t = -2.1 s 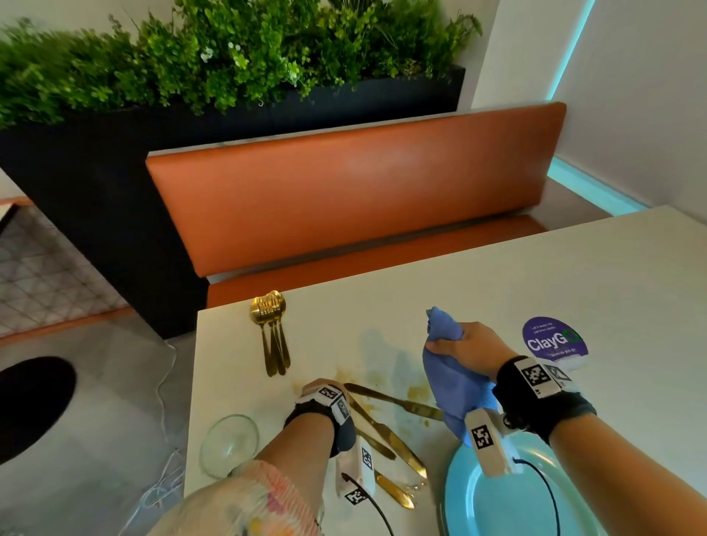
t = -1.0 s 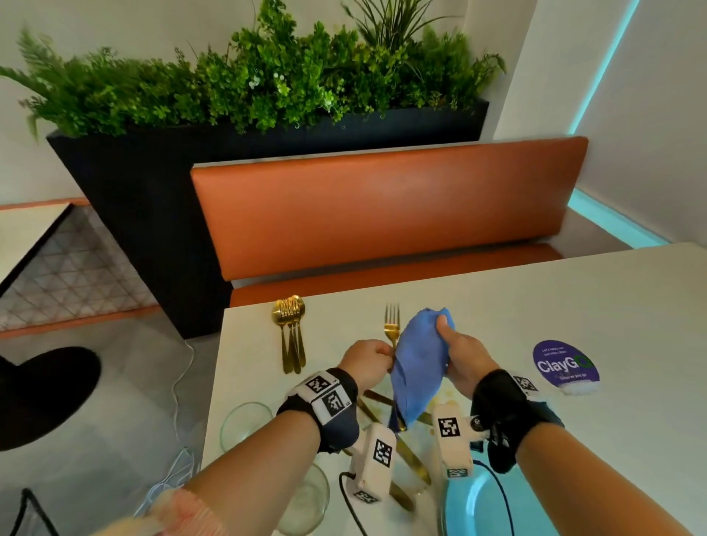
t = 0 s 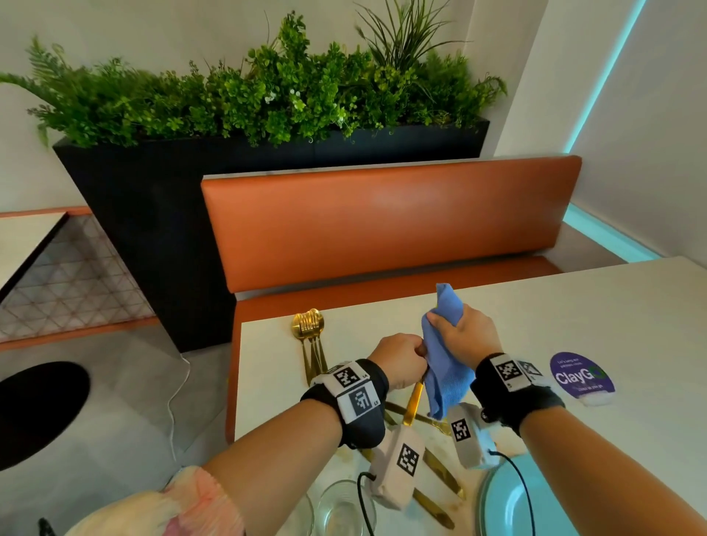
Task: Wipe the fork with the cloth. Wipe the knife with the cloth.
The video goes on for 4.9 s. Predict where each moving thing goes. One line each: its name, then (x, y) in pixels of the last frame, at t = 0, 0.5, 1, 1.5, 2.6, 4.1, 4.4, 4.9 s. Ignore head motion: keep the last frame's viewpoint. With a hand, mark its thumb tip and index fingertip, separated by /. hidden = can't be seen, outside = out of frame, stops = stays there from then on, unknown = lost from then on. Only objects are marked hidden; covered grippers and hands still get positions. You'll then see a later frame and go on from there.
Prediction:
blue cloth: (444, 354) (457, 362) (435, 391) (455, 390) (522, 391) (477, 385) (465, 371) (500, 342)
gold fork: (421, 378) (416, 321) (398, 321) (307, 321) (320, 347) hidden hidden hidden
gold knife: (423, 419) (423, 419) (423, 419) (423, 419) (445, 418) (465, 358) (471, 343) (470, 338)
left hand: (419, 355)/(423, 361) (420, 313)/(418, 320) (397, 320)/(390, 320) (311, 316)/(300, 327) (426, 421)/(424, 409) (456, 362)/(455, 366) (454, 345)/(457, 354) (460, 346)/(458, 350)
right hand: (430, 310)/(439, 320) (431, 328)/(440, 342) (400, 356)/(416, 366) (424, 358)/(440, 364) (509, 346)/(517, 360) (525, 355)/(499, 352) (465, 344)/(466, 342) (494, 311)/(506, 318)

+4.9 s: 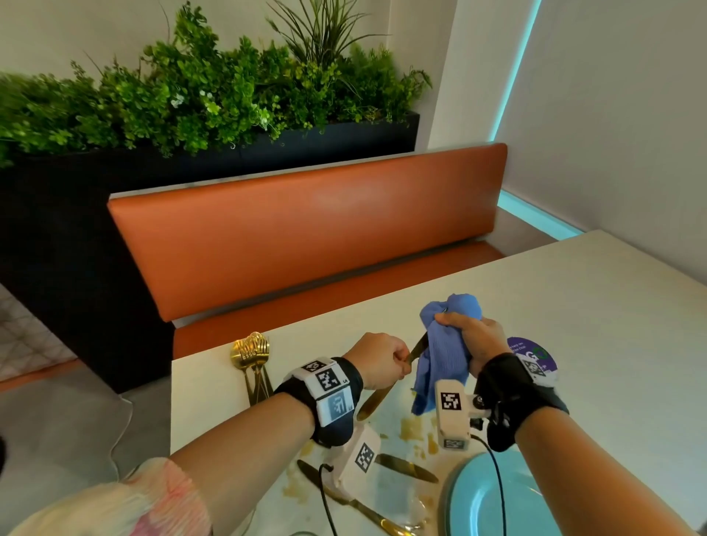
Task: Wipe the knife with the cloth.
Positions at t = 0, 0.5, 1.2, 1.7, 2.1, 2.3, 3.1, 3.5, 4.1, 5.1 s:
blue cloth: (445, 348) (462, 346) (421, 345) (409, 370) (407, 377) (406, 379) (404, 354) (430, 309) (429, 293) (405, 338)
gold knife: (411, 356) (386, 346) (427, 307) (414, 304) (398, 312) (393, 313) (402, 332) (395, 350) (334, 345) (257, 367)
left hand: (406, 359)/(404, 363) (386, 345)/(385, 354) (390, 348)/(395, 351) (392, 351)/(395, 363) (402, 310)/(403, 320) (400, 314)/(399, 324) (392, 345)/(384, 349) (402, 352)/(392, 361) (335, 354)/(327, 365) unknown
right hand: (436, 316)/(448, 322) (470, 304)/(473, 325) (425, 297)/(421, 310) (401, 324)/(401, 333) (396, 330)/(395, 345) (386, 338)/(390, 350) (397, 323)/(398, 334) (436, 276)/(437, 297) (437, 268)/(442, 289) (402, 314)/(413, 329)

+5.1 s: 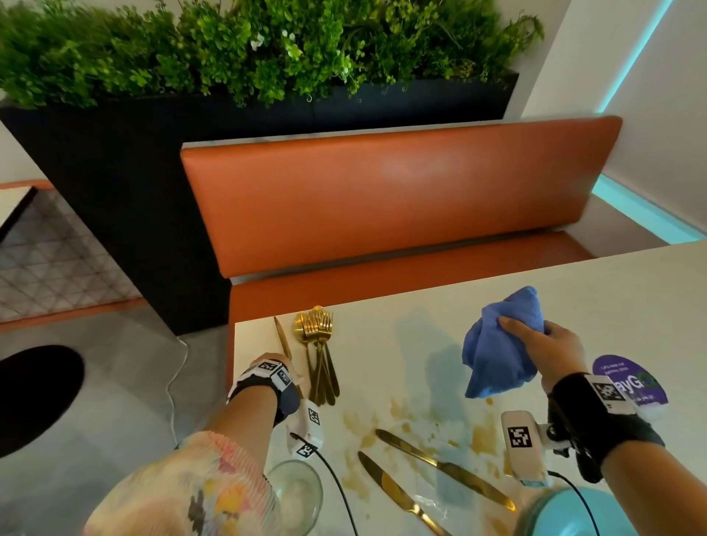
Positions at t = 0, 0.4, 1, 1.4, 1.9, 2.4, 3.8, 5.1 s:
blue cloth: (500, 345) (513, 348) (578, 369) (626, 409) (594, 431) (528, 415) (552, 323) (496, 396)
gold knife: (325, 349) (299, 349) (313, 369) stops
gold knife: (444, 466) (444, 466) (444, 466) (450, 463) (447, 468) (475, 387) (522, 348) (499, 322)
right hand: (500, 316)/(512, 336) (514, 318)/(525, 335) (587, 335)/(592, 351) (632, 374)/(641, 391) (597, 395)/(609, 407) (552, 397)/(523, 392) (567, 288)/(555, 315) (486, 352)/(478, 367)

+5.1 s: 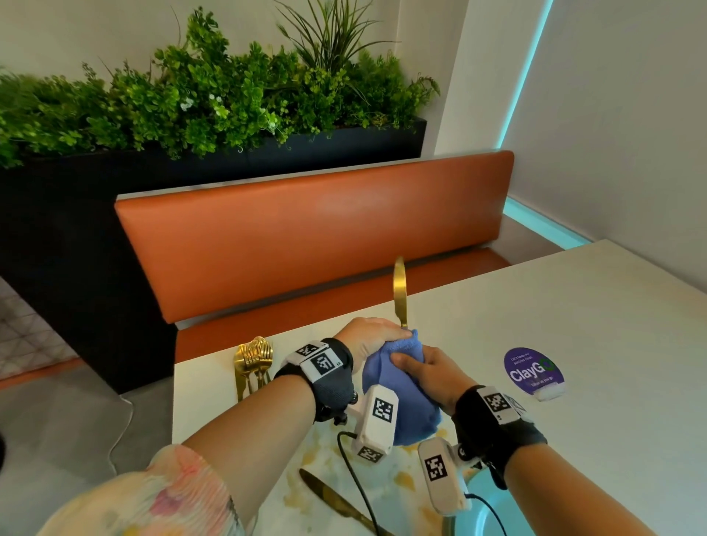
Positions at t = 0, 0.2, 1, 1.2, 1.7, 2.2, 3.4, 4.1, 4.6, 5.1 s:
blue cloth: (403, 389) (402, 383) (423, 351) (410, 345) (413, 346) (449, 330) (432, 330) (436, 349) (442, 348) (480, 379)
gold knife: (403, 326) (404, 317) (380, 302) (407, 323) (418, 315) (415, 337) (240, 368) hidden hidden (232, 391)
left hand: (412, 334)/(412, 335) (413, 324)/(414, 327) (383, 302)/(389, 309) (393, 328)/(406, 336) (403, 332)/(402, 340) (395, 358)/(393, 367) (240, 377)/(232, 380) unknown
right hand: (392, 352)/(388, 367) (392, 354)/(387, 362) (445, 318)/(421, 325) (398, 328)/(392, 329) (411, 318)/(408, 320) (440, 305)/(447, 316) (428, 302)/(439, 320) (429, 324)/(436, 335) (432, 323)/(440, 327) (478, 351)/(483, 365)

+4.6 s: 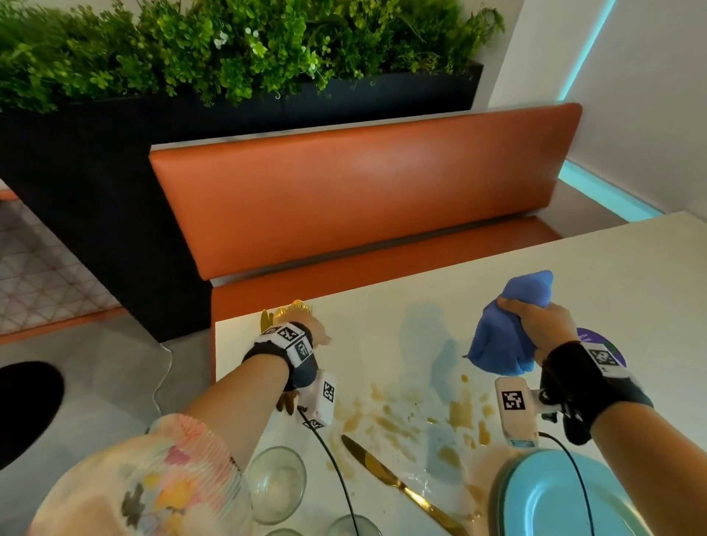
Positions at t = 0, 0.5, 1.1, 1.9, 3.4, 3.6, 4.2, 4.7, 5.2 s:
blue cloth: (506, 328) (547, 364) (571, 391) (553, 391) (506, 347) (463, 359) (469, 391) (471, 411) (477, 319)
gold knife: (401, 485) (401, 485) (423, 500) (433, 471) (448, 337) (460, 329) (453, 316) (437, 290) (456, 299)
right hand: (495, 300)/(506, 305) (547, 334)/(550, 348) (556, 355)/(563, 366) (544, 357)/(559, 373) (507, 302)/(502, 326) (455, 318)/(451, 342) (438, 359)/(444, 363) (449, 363)/(453, 375) (490, 278)/(479, 293)

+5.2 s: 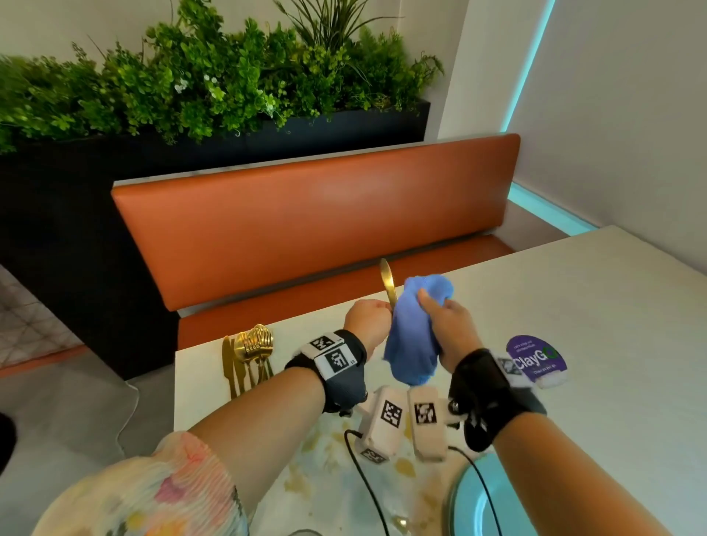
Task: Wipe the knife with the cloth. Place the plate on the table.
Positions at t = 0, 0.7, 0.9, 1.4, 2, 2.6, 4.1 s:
blue cloth: (414, 329) (405, 357) (402, 355) (430, 365) (479, 290) (392, 394) (395, 362)
gold knife: (393, 312) (390, 312) (399, 334) (401, 325) (385, 324) (355, 311) (235, 376)
left hand: (389, 309)/(400, 324) (384, 305)/(395, 305) (388, 316)/(404, 317) (380, 308)/(359, 293) (388, 324)/(383, 330) (353, 302)/(352, 307) (244, 371)/(229, 378)
right hand: (421, 291)/(416, 305) (390, 362)/(396, 337) (395, 330)/(398, 336) (420, 360)/(421, 344) (473, 285)/(478, 281) (371, 390)/(382, 387) (380, 358)/(391, 346)

